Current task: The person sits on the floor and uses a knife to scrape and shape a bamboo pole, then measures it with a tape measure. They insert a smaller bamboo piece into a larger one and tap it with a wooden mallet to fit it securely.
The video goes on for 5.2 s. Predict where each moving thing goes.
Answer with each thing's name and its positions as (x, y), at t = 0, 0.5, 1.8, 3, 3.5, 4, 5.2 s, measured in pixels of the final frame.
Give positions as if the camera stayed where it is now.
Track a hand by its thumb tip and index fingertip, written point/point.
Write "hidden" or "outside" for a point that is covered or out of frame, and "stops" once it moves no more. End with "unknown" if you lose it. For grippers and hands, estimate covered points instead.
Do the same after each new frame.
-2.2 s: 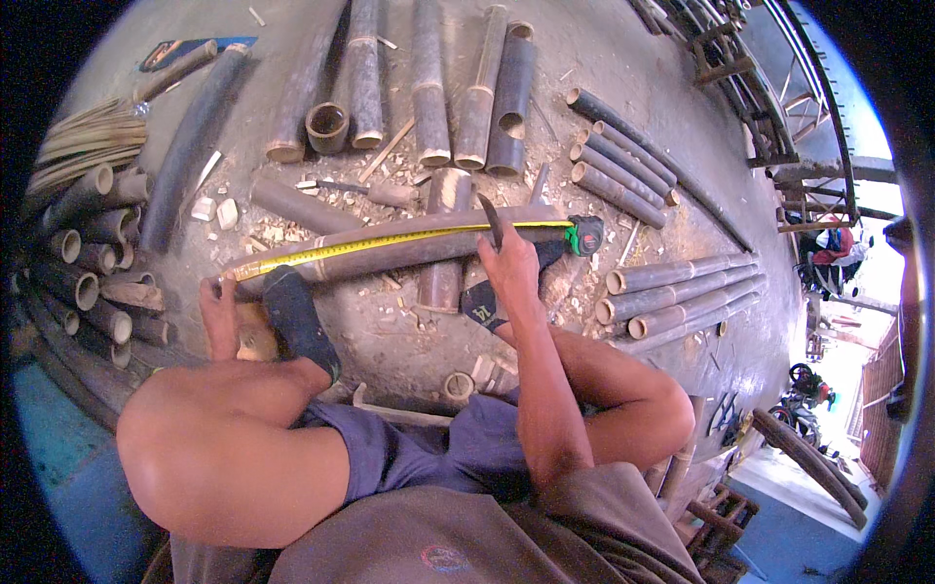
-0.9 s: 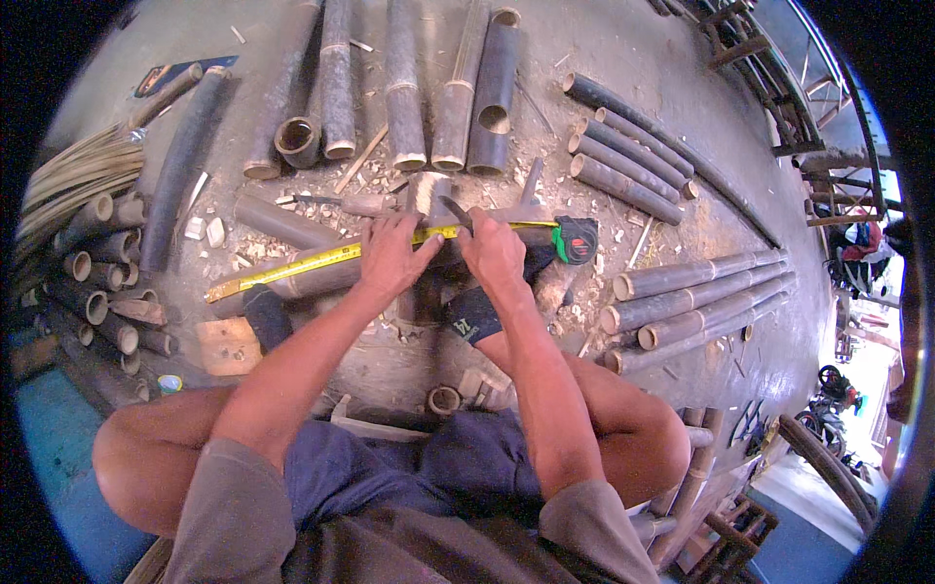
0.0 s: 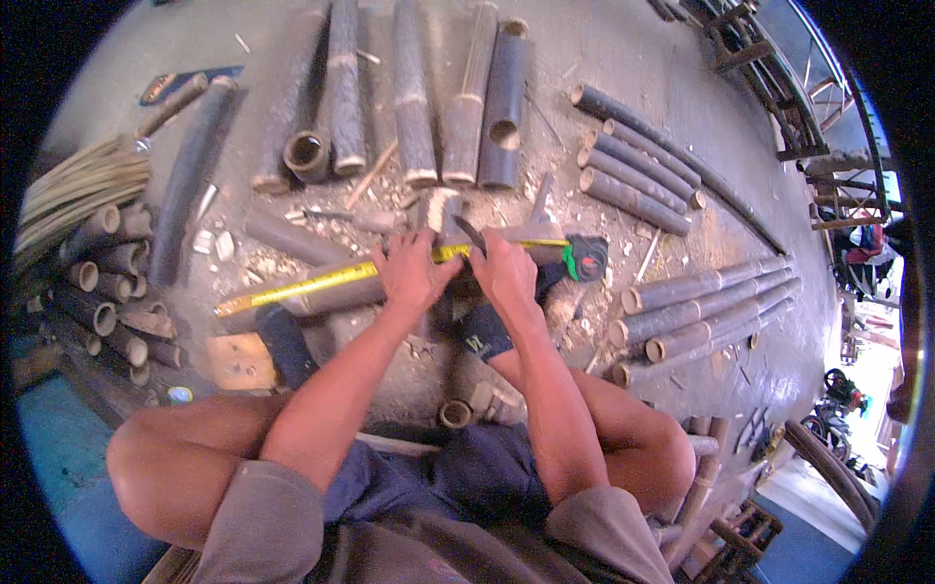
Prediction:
curved knife with wooden handle: (476, 239) (481, 217) (474, 287) (404, 371) (419, 358) (414, 375) (418, 285)
long smooth brown bamboo pole: (384, 283) (372, 279) (393, 272) (348, 273) (344, 276) (350, 271) (352, 275)
left hand: (457, 264)/(429, 240) (457, 257)/(426, 205) (461, 262)/(425, 229) (398, 294)/(401, 235) (394, 292)/(398, 239) (363, 294)/(367, 239) (420, 265)/(388, 236)
right hand: (474, 254)/(488, 250) (477, 229)/(487, 226) (475, 301)/(487, 303) (414, 366)/(428, 366) (436, 352)/(446, 349) (416, 371)/(424, 370) (429, 291)/(441, 298)

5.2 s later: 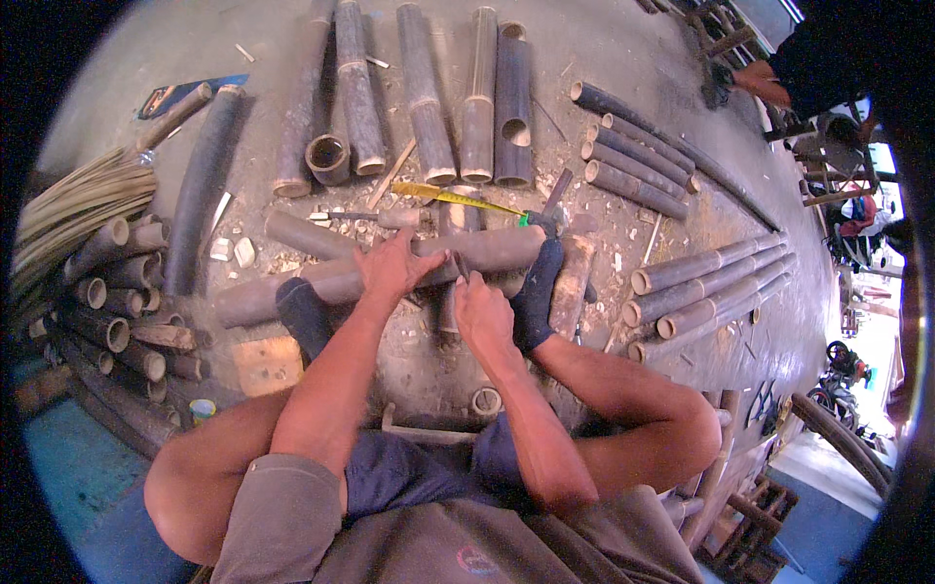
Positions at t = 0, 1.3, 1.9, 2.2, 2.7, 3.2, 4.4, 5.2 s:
green and black tape measure with yellow tape: (538, 225) (534, 225) (532, 216) (553, 211) (528, 278) (594, 244) (599, 250) (599, 250)
curved knife with wooden handle: (463, 272) (447, 362) stops
white-mottled bamboo tube with a node: (356, 88) (356, 88) (356, 88) (356, 88) (356, 88) (356, 88) (362, 84) (423, 136)
left hand: (444, 259)/(409, 234) (437, 291)/(411, 239) (446, 280)/(413, 234) (486, 199)/(463, 170) (581, 163)/(566, 178) (454, 231)/(428, 224) (410, 255)/(396, 256) (412, 245)/(377, 210)
right hand: (457, 282)/(468, 289) (523, 210)/(546, 203) (519, 217)/(537, 206) (542, 215)/(559, 196) (530, 245)/(523, 240) (604, 223)/(596, 239) (366, 168)/(396, 148) (479, 237)/(456, 241)

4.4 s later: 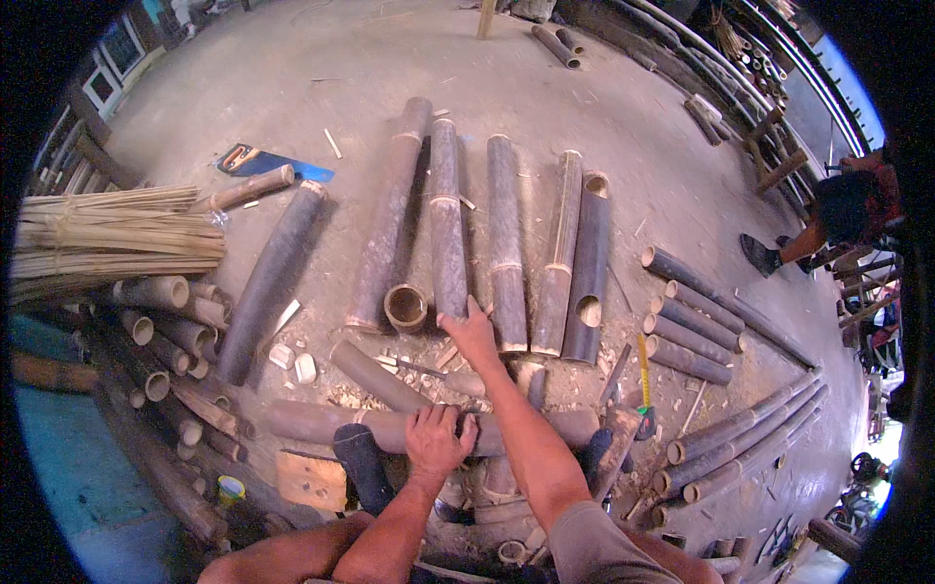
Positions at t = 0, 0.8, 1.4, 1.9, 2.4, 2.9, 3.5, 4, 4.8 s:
long smooth brown bamboo pole: (431, 432) (430, 421) (429, 407) stops
white-mottled bamboo tube with a node: (447, 222) (511, 336) (645, 370) (569, 367) (513, 399) (414, 434) (457, 421) (580, 467) (599, 510)
left hand: (469, 417)/(456, 415) (473, 408)/(446, 370) (593, 448)/(574, 384) (566, 464)/(521, 411) (540, 451)/(502, 394) (378, 391)/(369, 352) (397, 401)/(401, 368) (526, 461)/(535, 434) (553, 492)/(548, 470)
right hand: (439, 317)/(470, 296) (542, 432)/(518, 423) (553, 490)/(599, 448) (466, 508)/(483, 470) (464, 522)/(478, 481) (550, 517)/(546, 487) (655, 484)/(636, 473) (751, 510)/(742, 487) (756, 518)/(746, 494)

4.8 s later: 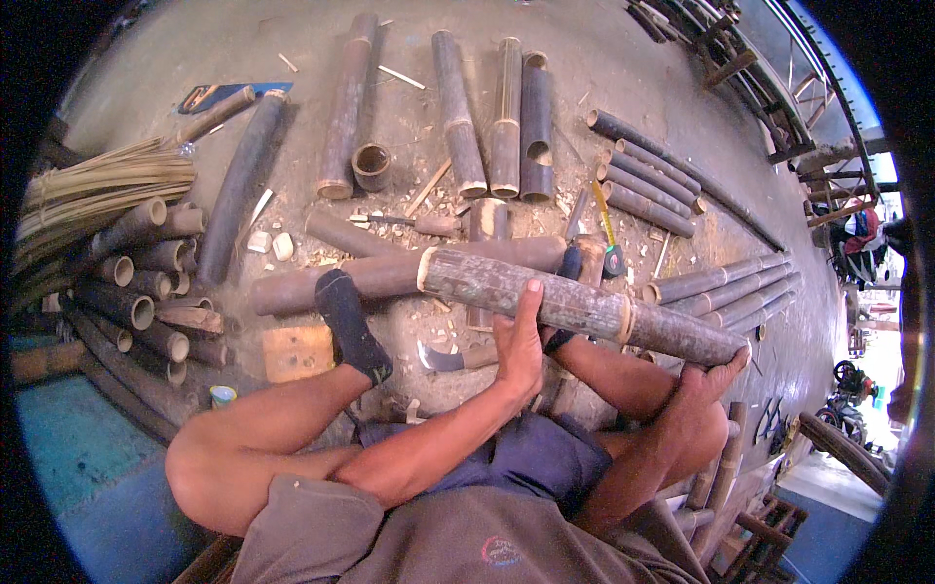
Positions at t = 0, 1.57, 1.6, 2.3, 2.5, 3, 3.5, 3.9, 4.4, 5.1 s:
white-mottled bamboo tube with a node: (581, 310) (618, 327) (617, 328) (621, 320) (627, 320) (643, 322) (659, 337) (660, 326) (577, 240) (411, 271)
left hand: (530, 283)/(524, 280) (484, 262)/(495, 302) (485, 264)/(493, 306) (485, 261)/(489, 303) (487, 264)/(490, 292) (525, 334)/(530, 292) (539, 359)/(546, 303) (543, 362)/(541, 306) (561, 310)/(541, 282) (452, 265)/(448, 262)
right hand: (746, 346)/(730, 327) (712, 340)/(697, 327) (711, 341)/(695, 328) (715, 331)/(697, 312) (714, 330)/(696, 310) (702, 323)/(680, 303) (722, 353)/(699, 314) (717, 329)/(688, 301) (618, 262)/(604, 242) (545, 296)/(540, 277)

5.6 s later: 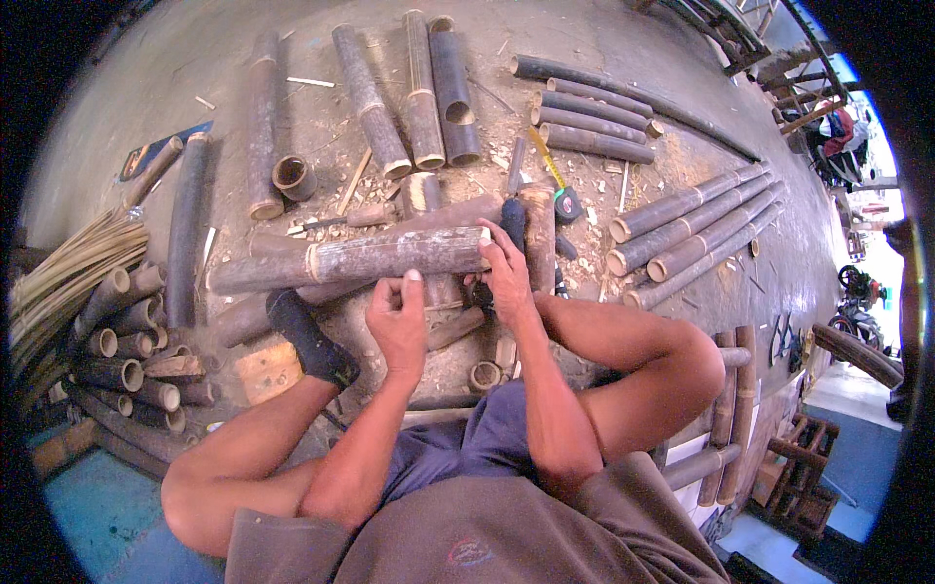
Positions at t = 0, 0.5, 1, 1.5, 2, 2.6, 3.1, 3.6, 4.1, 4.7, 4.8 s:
white-mottled bamboo tube with a node: (351, 258) (355, 236) (325, 242) (325, 225) stops
thick wooden mallet club: (539, 239) (539, 239) (538, 241) (528, 231) (537, 233) (542, 232) (553, 201) (603, 239) stops
long narrow hand saw: (516, 166) (516, 166) (516, 166) (516, 166) (516, 166) (516, 166) (516, 166) (540, 229) (534, 177) (427, 197) (425, 199)
left hand: (419, 273)/(409, 285) (425, 254)/(418, 203) (406, 228)/(383, 193) (406, 201)/(377, 177) (408, 201)/(374, 173) (405, 200)/(374, 175) (404, 200)/(373, 175) (406, 200)/(374, 175) (410, 192)/(376, 175) (403, 175)/(377, 181) (403, 180)/(376, 182)
right hand: (481, 245)/(476, 224) (504, 224)/(512, 220) (541, 218)/(548, 223) (512, 207)/(543, 202) (534, 209)/(539, 207) (542, 195)/(553, 193) (548, 218)/(577, 186) (548, 276)/(568, 266) (551, 226)/(555, 211) (456, 257)/(454, 219) (455, 263)/(453, 222)

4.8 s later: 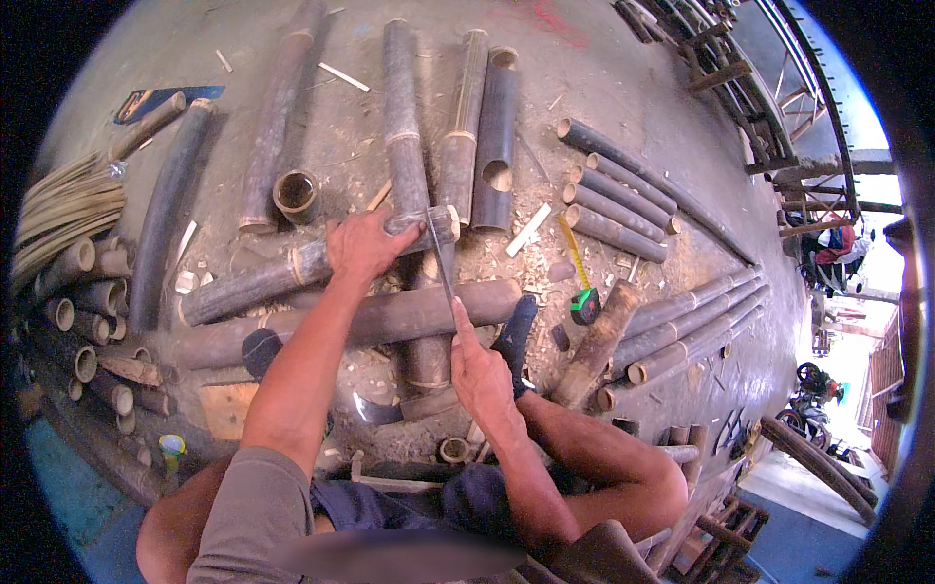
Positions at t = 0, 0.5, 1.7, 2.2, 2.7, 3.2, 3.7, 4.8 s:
curved knife with wooden handle: (406, 409) (406, 409) (406, 409) (406, 409) (406, 409) (406, 409) (414, 412) (390, 367)
white-mottled bamboo tube with a node: (323, 260) (321, 259) (323, 259) (321, 262) (316, 258) (340, 138) (361, 201) (398, 216)
long narrow hand saw: (446, 280) (444, 278) (440, 247) (456, 364) (395, 398) (379, 386) (372, 407) (372, 407)
left hand: (419, 235)/(387, 223) (410, 261)/(387, 225) (411, 259)/(394, 216) (404, 265)/(389, 215) (294, 289)/(281, 252) (353, 211)/(303, 154) (430, 265)/(373, 197) (451, 265)/(392, 206)
right hand: (456, 348)/(464, 304) (453, 341)/(458, 288) (458, 322)/(462, 269) (474, 433)/(480, 383) (416, 440)/(419, 398) (412, 430)/(408, 392) (431, 408)/(433, 392) (379, 384)/(403, 372)

